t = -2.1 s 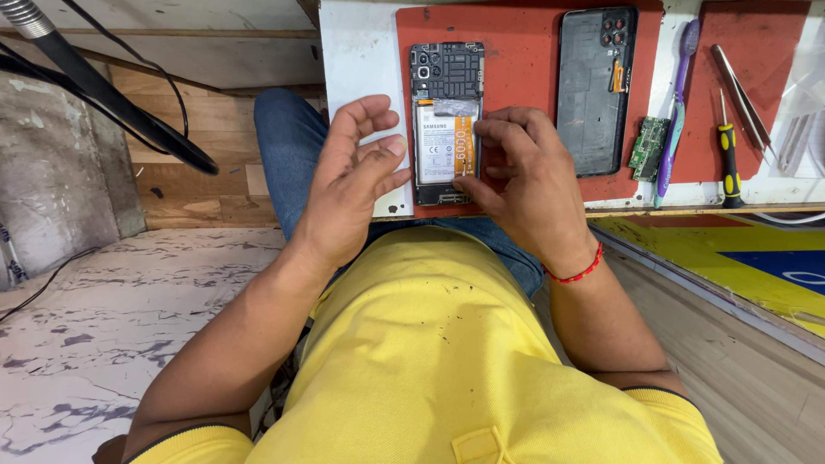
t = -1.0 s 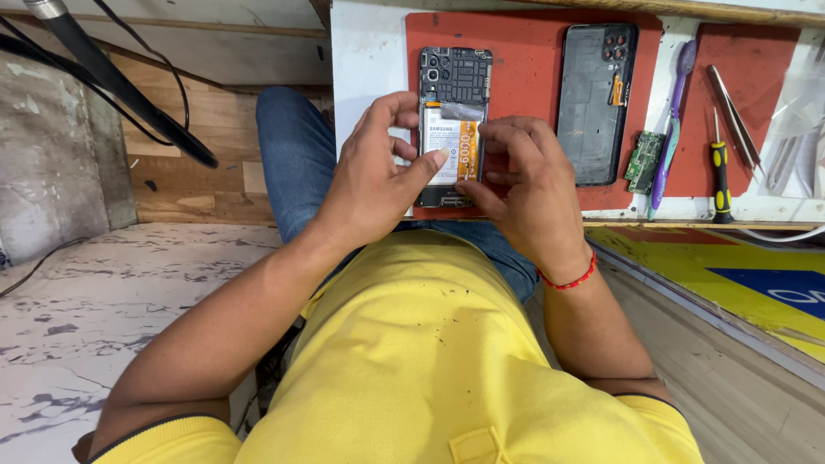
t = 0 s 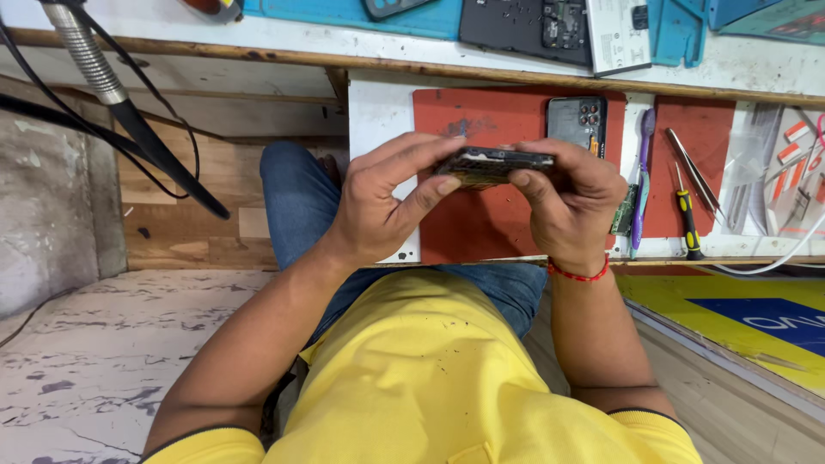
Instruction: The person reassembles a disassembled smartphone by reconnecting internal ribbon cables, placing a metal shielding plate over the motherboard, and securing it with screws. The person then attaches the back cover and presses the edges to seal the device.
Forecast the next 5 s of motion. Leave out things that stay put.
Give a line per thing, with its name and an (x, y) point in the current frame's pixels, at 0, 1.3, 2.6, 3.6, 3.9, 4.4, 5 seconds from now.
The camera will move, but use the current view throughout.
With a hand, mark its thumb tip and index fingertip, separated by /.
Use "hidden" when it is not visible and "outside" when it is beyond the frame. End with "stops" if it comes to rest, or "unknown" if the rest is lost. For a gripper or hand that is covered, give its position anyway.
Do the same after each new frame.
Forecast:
opened smartphone with exposed battery: (492, 168) (500, 154) (484, 202) (478, 205) (473, 199) (494, 216) (501, 172)
black motherboard shielding plate: (496, 162) (509, 145) (485, 162) (483, 174) (467, 177) (496, 219) (508, 160)
left hand: (452, 185)/(458, 142) (468, 163)/(477, 134) (459, 177)/(465, 193) (469, 186)/(466, 170) (448, 188)/(446, 177) (485, 224)/(481, 206) (490, 178)/(480, 145)
right hand: (513, 171)/(522, 149) (542, 135)/(543, 122) (505, 135)/(497, 135) (477, 192)/(506, 144) (484, 196)/(487, 179) (507, 221)/(508, 195) (520, 151)/(519, 142)

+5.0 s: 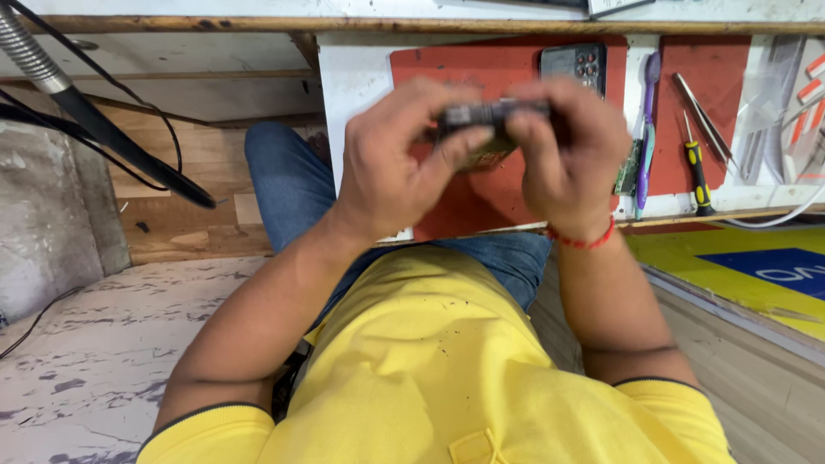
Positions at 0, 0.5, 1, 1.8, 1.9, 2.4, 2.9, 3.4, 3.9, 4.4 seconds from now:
opened smartphone with exposed battery: (487, 134) (448, 140) (445, 146) (453, 138) stops
black motherboard shielding plate: (492, 119) (445, 92) (438, 98) (457, 91) (457, 91) (457, 91) (451, 92) (512, 67) (522, 74) hidden
left hand: (478, 143)/(464, 106) (444, 123)/(424, 55) (471, 185)/(450, 124) (486, 200)/(457, 113) (483, 200)/(460, 114) (467, 166)/(428, 81) (468, 211)/(428, 134) (470, 190)/(437, 103) (468, 180)/(429, 89) (464, 177)/(428, 97)
right hand: (510, 110)/(509, 101) (462, 68)/(458, 68) (460, 78)/(479, 61) (632, 173)/(642, 173) (620, 177)/(629, 179) (487, 119)/(498, 73) (478, 114)/(483, 73) (537, 71)/(550, 59) (545, 87)/(552, 67) (473, 116)/(469, 95)

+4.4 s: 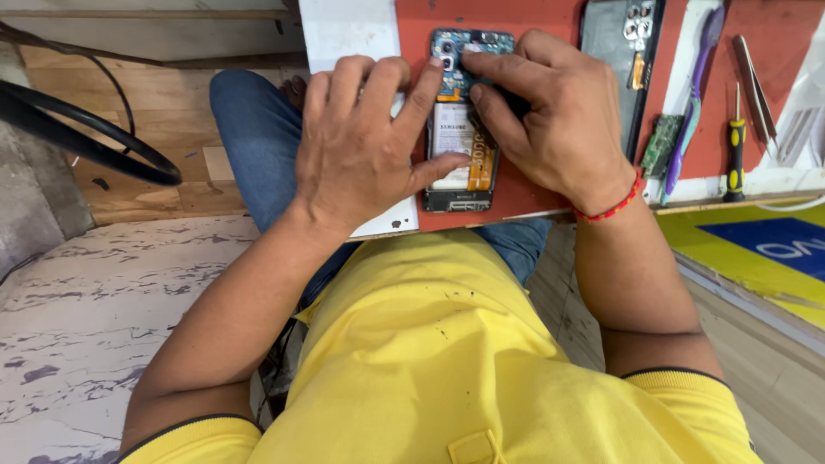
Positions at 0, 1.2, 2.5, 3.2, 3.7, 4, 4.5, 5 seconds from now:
left hand: (471, 168)/(432, 72) (467, 168)/(433, 78) (424, 45)/(425, 26) (431, 49)/(433, 31) (435, 63)/(433, 45) (439, 66)/(441, 50) (436, 60)/(435, 42) (451, 57)/(438, 52)
right hand: (486, 97)/(482, 71) (476, 128)/(471, 102) (467, 59)/(461, 34) (471, 55)/(475, 47) (483, 69)/(477, 59) (501, 67)/(495, 52) (480, 63)/(482, 49) (478, 59)/(487, 53)

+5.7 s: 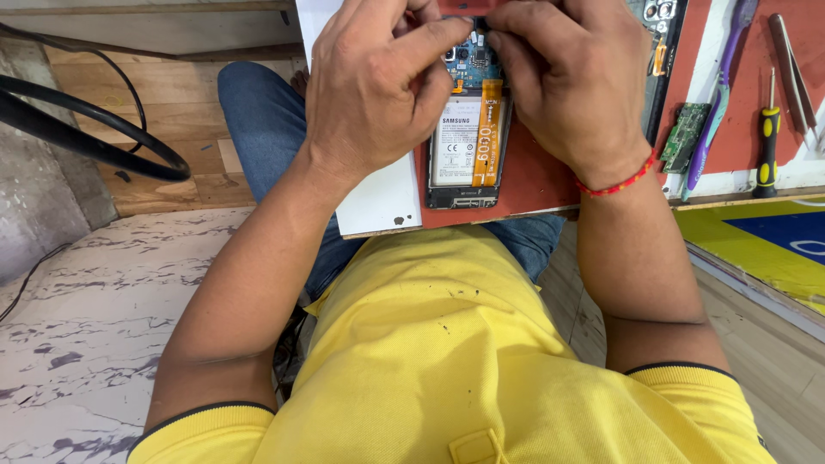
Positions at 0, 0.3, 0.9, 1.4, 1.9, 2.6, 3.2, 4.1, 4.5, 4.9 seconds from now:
black motherboard shielding plate: (632, 56) (632, 56) (632, 56) (632, 56) (632, 56) (632, 56) (591, 66) (637, 71) (567, 93) (533, 65)
left hand: (430, 55)/(452, 35) (456, 78)/(457, 48) (444, 72)/(458, 40) (439, 81)/(457, 43) (422, 69)/(438, 37) (412, 91)/(428, 68) (422, 119)/(438, 90) (419, 105)/(443, 49) (423, 90)/(431, 37) (419, 95)/(437, 71)
right hand: (513, 43)/(505, 25) (508, 62)/(500, 47) (507, 72)/(489, 58) (508, 80)/(494, 59) (515, 92)/(497, 80) (485, 98)/(469, 82) (566, 77)/(570, 47) (633, 89)/(667, 72) (591, 81)/(600, 56) (550, 41)/(581, 13)

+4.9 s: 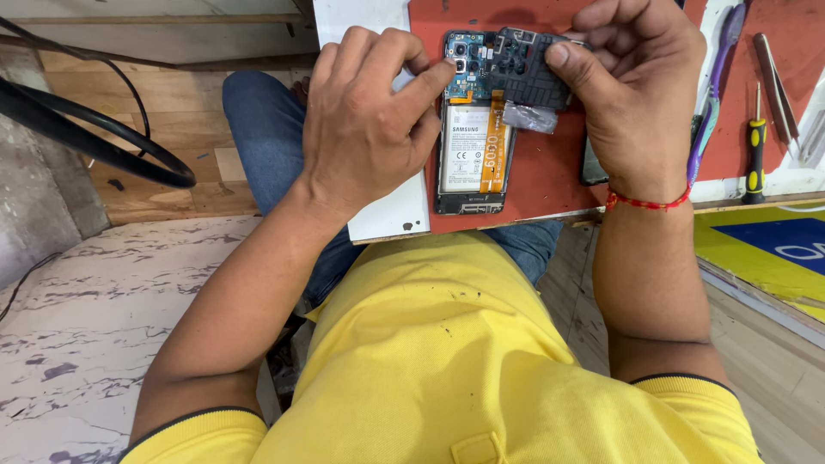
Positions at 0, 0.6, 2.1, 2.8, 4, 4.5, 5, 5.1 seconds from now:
black motherboard shielding plate: (536, 70) (490, 64) (492, 63) (559, 41) (488, 60) (490, 61) (484, 62) (486, 67)
left hand: (424, 99)/(442, 76) (433, 91)/(436, 65) (441, 98)/(436, 69) (429, 87)/(432, 67) (437, 93)/(438, 76) (438, 96)/(442, 78) stops
right hand: (551, 47)/(581, 21) (514, 46)/(531, 0) (510, 44)/outside (583, 51)/(616, 12) (523, 42)/(531, 22) (525, 44)/(538, 31) (531, 72)/(532, 35) (520, 77)/(526, 41)

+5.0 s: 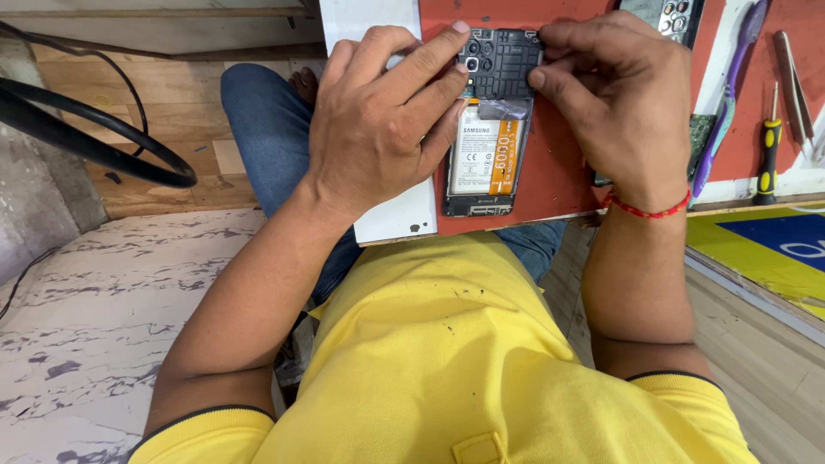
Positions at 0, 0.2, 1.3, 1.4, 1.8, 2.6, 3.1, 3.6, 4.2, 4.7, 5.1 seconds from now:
opened smartphone with exposed battery: (489, 122) (489, 122) (489, 122) (489, 122) (489, 122) (489, 122) (489, 122) (507, 142) (556, 156) (598, 121) (476, 109)
black motherboard shielding plate: (499, 63) (501, 68) (491, 74) (491, 70) (489, 68) (487, 67) (487, 67) (521, 81) (552, 159) (616, 107) (509, 53)
left hand: (453, 101)/(455, 75) (453, 104)/(452, 84) (458, 78)/(464, 49) (460, 79)/(463, 52) (467, 86)/(462, 38) (512, 176)/(514, 82) (507, 181)/(502, 80) (526, 197)/(479, 65) (518, 169)/(535, 133) (561, 139)/(582, 106) (528, 81)/(522, 23)
right hand: (547, 74)/(550, 37) (536, 79)/(544, 43) (504, 107)/(516, 53) (495, 110)/(510, 58) (509, 97)/(513, 41) (674, 164)/(692, 160) (573, 107)/(586, 99) unknown

